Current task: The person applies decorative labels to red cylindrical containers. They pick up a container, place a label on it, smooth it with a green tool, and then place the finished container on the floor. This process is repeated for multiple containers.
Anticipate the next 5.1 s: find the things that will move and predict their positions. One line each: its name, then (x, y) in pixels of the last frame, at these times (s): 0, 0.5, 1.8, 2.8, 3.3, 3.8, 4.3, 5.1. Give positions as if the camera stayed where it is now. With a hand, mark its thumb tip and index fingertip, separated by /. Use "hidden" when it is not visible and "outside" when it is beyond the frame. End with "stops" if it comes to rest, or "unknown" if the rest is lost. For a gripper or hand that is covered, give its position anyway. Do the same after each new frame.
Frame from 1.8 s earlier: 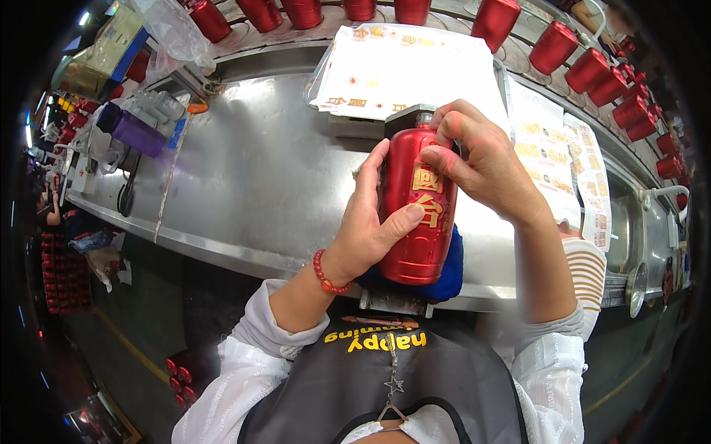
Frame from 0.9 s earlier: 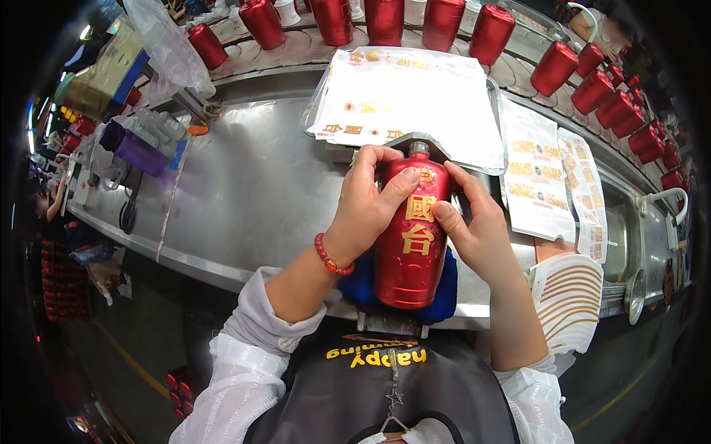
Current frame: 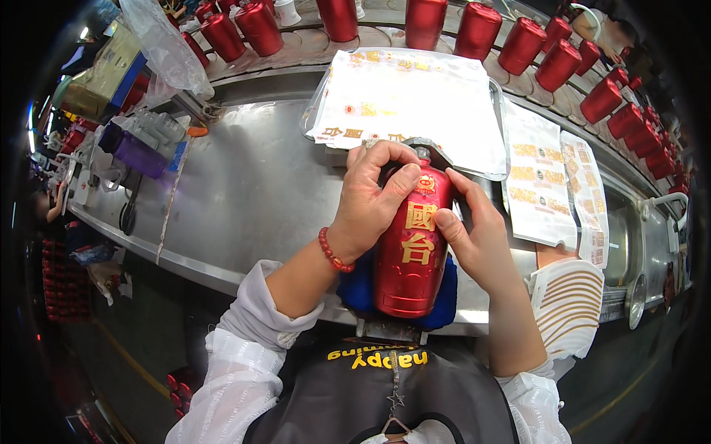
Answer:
green scraper with black grip: hidden hidden hidden hidden hidden (455, 179) (459, 163) (479, 274)
left hand: (416, 172)/(413, 167) (421, 174)/(414, 166) (406, 173)/(408, 163) (412, 246)/(384, 173) (408, 242)/(385, 171) (415, 284)/(436, 219) (409, 255)/(432, 204) (421, 273)/(446, 221)
right hand: (435, 213)/(450, 174) (433, 212)/(450, 175) (436, 181)/(443, 174) (431, 249)/(454, 185) (431, 250)/(452, 184) (448, 169)/(445, 149) (452, 147)/(453, 135) (473, 274)/(475, 259)

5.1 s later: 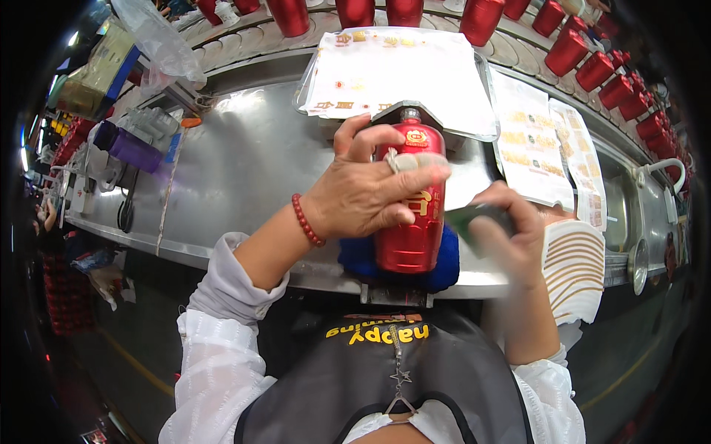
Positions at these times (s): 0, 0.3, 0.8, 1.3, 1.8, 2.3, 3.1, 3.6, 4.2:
red bottle with gold characters: (409, 194) (410, 191) (403, 189) (397, 192) (389, 208) (404, 194) stops
green scraper with black grip: (478, 224) (462, 179) (442, 255) hidden hidden hidden hidden hidden hidden
gold dragon label with green seal: hidden hidden hidden (532, 120) (524, 110) (542, 92) (417, 233) stops
left hand: (420, 225)/(440, 175) (417, 284)/(430, 239) (402, 261)/(364, 194) (399, 264)/(360, 195) (392, 271)/(355, 205) (392, 277)/(361, 194) (390, 231)/(379, 234) (382, 222)/(373, 225) (384, 224)/(372, 226)
right hand: (472, 224)/(472, 209) (445, 186)/(455, 165) (427, 265)/(424, 245) (554, 132)/(542, 117) (539, 102)/(548, 100) (553, 83)/(556, 79) (480, 233)/(489, 237) (467, 231)/(477, 239) (463, 227)/(470, 234)

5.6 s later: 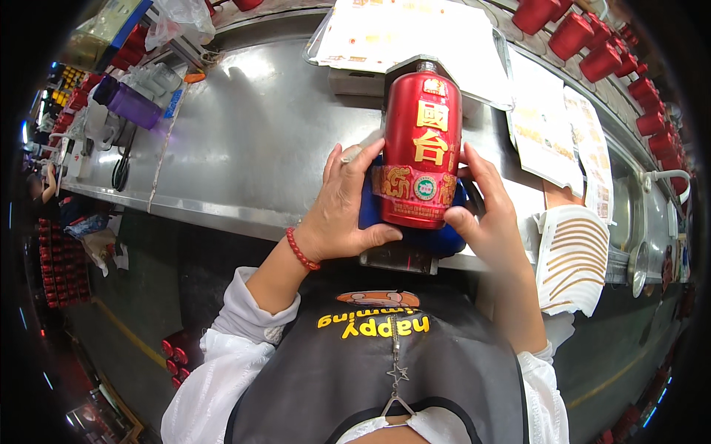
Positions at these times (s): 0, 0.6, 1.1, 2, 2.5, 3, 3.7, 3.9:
green scraper with black grip: hidden hidden hidden hidden (471, 201) (471, 196) (463, 186) (462, 183)
gold dragon label with green seal: (423, 190) (428, 187) (427, 188) (410, 187) (407, 184) (416, 185) (428, 187) (427, 186)
left hand: (405, 238)/(382, 144) (398, 222)/(381, 168) (420, 218)/(398, 146) (418, 228)/(379, 142) (414, 224)/(373, 144) (416, 219)/(448, 192) (414, 221)/(382, 136) (416, 219)/(380, 136)
right hand: (438, 215)/(463, 145) (442, 232)/(440, 192) (432, 234)/(441, 190) (472, 218)/(481, 182) (478, 179)/(477, 171) (475, 178)/(478, 170) (442, 221)/(440, 203) (448, 208)/(452, 187)

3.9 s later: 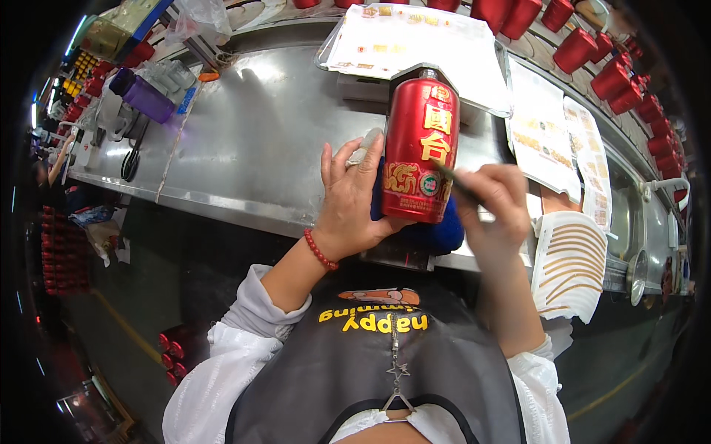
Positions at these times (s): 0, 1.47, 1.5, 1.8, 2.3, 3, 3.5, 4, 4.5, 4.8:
red bottle with gold characters: (420, 148) (428, 147) (426, 148) (422, 147) (411, 140) (400, 140) (420, 145) stops
green scraper with black grip: (458, 182) (451, 182) (448, 185) (467, 205) (459, 183) (448, 154) hidden hidden hidden hidden
gold dragon label with green seal: (425, 185) (422, 181) (417, 180) (426, 180) (410, 174) (388, 165) (422, 178) stops
thin gold strip decal: hidden hidden hidden hidden hidden (561, 215) (515, 216) (413, 219) (402, 210) (400, 215)
left hand: (415, 218)/(383, 137) (411, 219)/(382, 138) (414, 218)/(382, 133) (405, 227)/(389, 153) (413, 220)/(441, 225) (393, 204)/(380, 139) (414, 228)/(391, 154) (393, 213)/(387, 211) (383, 207)/(378, 204) (381, 209)/(376, 204)
right hand: (444, 205)/(447, 184) (440, 160)/(445, 132) (442, 164)/(446, 137) (470, 189)/(468, 169) (538, 222)/(528, 195) (562, 211)/(562, 207) (556, 213)/(556, 214) (431, 224)/(441, 220) (425, 220)/(429, 201) (416, 225)/(423, 215)

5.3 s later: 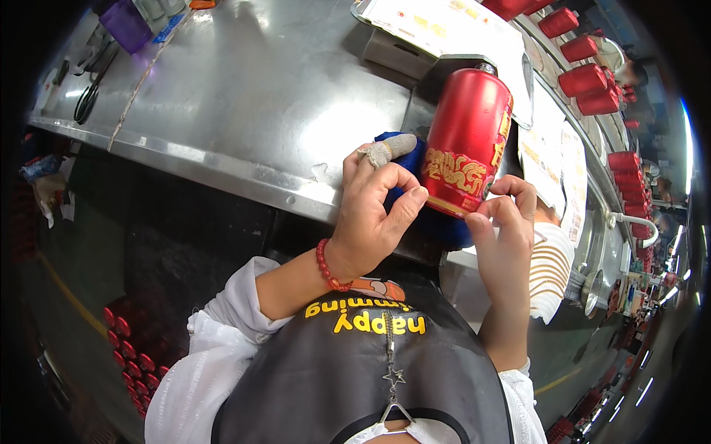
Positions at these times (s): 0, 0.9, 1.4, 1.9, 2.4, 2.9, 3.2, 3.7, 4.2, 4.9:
red bottle with gold characters: (468, 140) (468, 140) (468, 140) (465, 141) (464, 145) (463, 144) (463, 144) (460, 141) (456, 139) (453, 137)
gold dragon label with green seal: (459, 173) (459, 173) (459, 173) (457, 172) (456, 177) (458, 180) (458, 182) (455, 180) (444, 174) (427, 164)
thin gold strip decal: (446, 206) (447, 208) (446, 208) (450, 211) (460, 217) (459, 219) (463, 222) (463, 221) (459, 217) (451, 214)
left hand: (424, 193)/(413, 189) (426, 197)/(413, 192) (422, 196)/(410, 191) (401, 226)/(425, 203) (415, 229)/(438, 225) (419, 229)/(435, 236) (415, 228)/(427, 240) (419, 222)/(439, 233) (415, 218)/(429, 233) (407, 219)/(426, 231)
right hand: (465, 212)/(481, 216) (466, 214)/(481, 219) (464, 211)/(481, 218) (460, 209)/(479, 218) (490, 210)/(472, 221) (477, 234)/(486, 233) (485, 238)/(492, 237) (484, 232)/(488, 234) (478, 228)/(485, 232) (474, 222)/(482, 227)

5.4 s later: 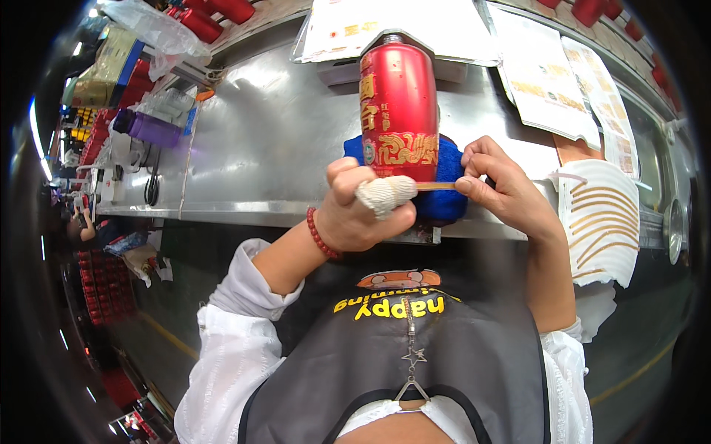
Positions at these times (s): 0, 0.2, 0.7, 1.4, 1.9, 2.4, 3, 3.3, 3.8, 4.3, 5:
gold dragon label with green seal: (394, 150) (397, 149) (388, 147) (380, 147) (368, 150) (380, 149) (395, 149) (388, 147) (391, 152) (401, 151) (416, 149)
thin gold strip decal: (433, 186) (435, 186) (428, 184) (433, 185) (421, 185) (417, 185) (418, 185) (434, 188) (423, 185) (414, 185) (411, 187)
left hand: (392, 206)/(405, 210) (391, 207)/(404, 212) (389, 206)/(396, 211) (396, 207)/(412, 210) (389, 200)/(402, 198) (396, 189)/(381, 136) (401, 191)/(390, 125) (399, 183)/(386, 120) (415, 192)/(389, 122) (415, 190)/(372, 120) (392, 185)/(349, 121)
right hand: (456, 186)/(477, 187) (452, 185)/(475, 186) (448, 185)/(471, 184) (445, 184)/(468, 183) (443, 185)/(463, 183) (459, 189)/(471, 191) (468, 204)/(478, 200) (481, 203)/(492, 203) (466, 187)/(478, 189) (452, 187)/(463, 188) (452, 211)/(435, 179)

